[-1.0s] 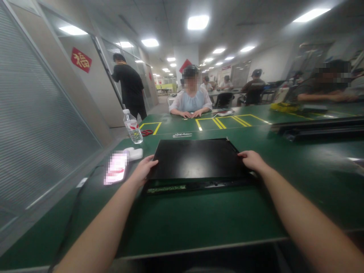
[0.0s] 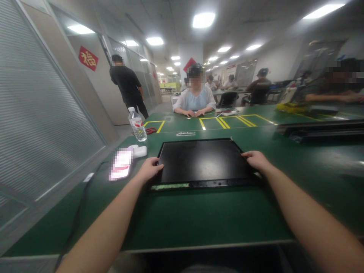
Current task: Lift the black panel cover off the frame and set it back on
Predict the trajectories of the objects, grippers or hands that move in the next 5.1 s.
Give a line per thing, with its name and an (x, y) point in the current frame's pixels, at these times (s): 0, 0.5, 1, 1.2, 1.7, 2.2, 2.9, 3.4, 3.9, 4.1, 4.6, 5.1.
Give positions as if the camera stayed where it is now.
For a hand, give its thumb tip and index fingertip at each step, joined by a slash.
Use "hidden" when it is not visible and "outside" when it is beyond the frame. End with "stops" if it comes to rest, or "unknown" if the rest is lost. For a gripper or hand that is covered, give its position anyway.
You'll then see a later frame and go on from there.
left hand: (165, 166)/(164, 165) (165, 167)/(163, 165) (167, 168)/(163, 163) (168, 175)/(168, 167) (162, 183)/(168, 180) (158, 183)/(167, 182) (158, 183)/(164, 184) stops
right hand: (248, 163)/(240, 156) (249, 163)/(240, 157) (248, 163)/(241, 157) (249, 163)/(240, 157) (249, 164)/(241, 157) (248, 162)/(242, 159) (248, 162)/(242, 163) (248, 160)/(242, 156) (236, 148)/(231, 142) (234, 147)/(229, 141) (232, 147)/(226, 141) (231, 147)/(227, 141)

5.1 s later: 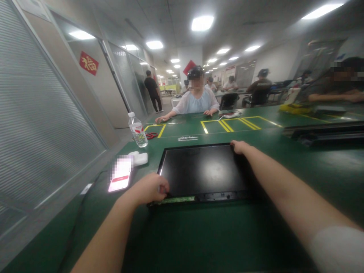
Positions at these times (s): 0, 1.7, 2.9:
left hand: (161, 196)/(167, 196) (159, 172)/(157, 178) (161, 161)/(157, 160)

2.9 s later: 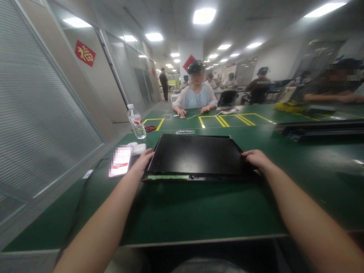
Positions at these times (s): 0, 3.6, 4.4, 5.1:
flat black panel cover: (196, 154) (275, 140) stops
left hand: (159, 150)/(155, 150) (153, 165)/(156, 160) stops
right hand: (247, 161)/(240, 156) (281, 145)/(293, 144) unknown

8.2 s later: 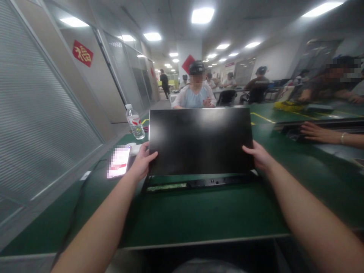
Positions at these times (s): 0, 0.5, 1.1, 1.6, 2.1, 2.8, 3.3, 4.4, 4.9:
flat black panel cover: (200, 141) (197, 150) (193, 153) (194, 154) (194, 155) (195, 155) stops
left hand: (160, 153)/(152, 144) (160, 155)/(155, 148) (156, 155)/(151, 149) (157, 157)/(153, 152) (158, 158)/(155, 152) (160, 158)/(156, 154) (162, 158)/(159, 155) stops
right hand: (240, 148)/(241, 140) (238, 151)/(235, 145) (239, 150)/(238, 142) (236, 151)/(236, 144) (235, 150)/(234, 144) (240, 143)/(236, 144) (239, 143)/(235, 145) (237, 145)/(234, 148) (237, 145)/(234, 148)

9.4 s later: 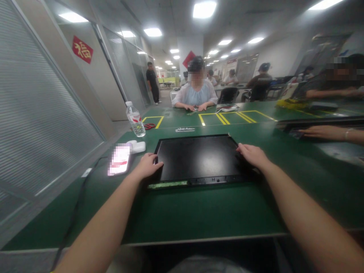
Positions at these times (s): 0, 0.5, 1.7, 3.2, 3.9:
left hand: (163, 163)/(159, 158) (164, 177)/(168, 165) (153, 164)/(154, 163) (158, 151)/(157, 153) (160, 151)/(161, 148)
right hand: (239, 144)/(237, 152) (239, 145)/(236, 153) (242, 156)/(236, 153) (245, 157)/(238, 152) (244, 158)/(238, 152)

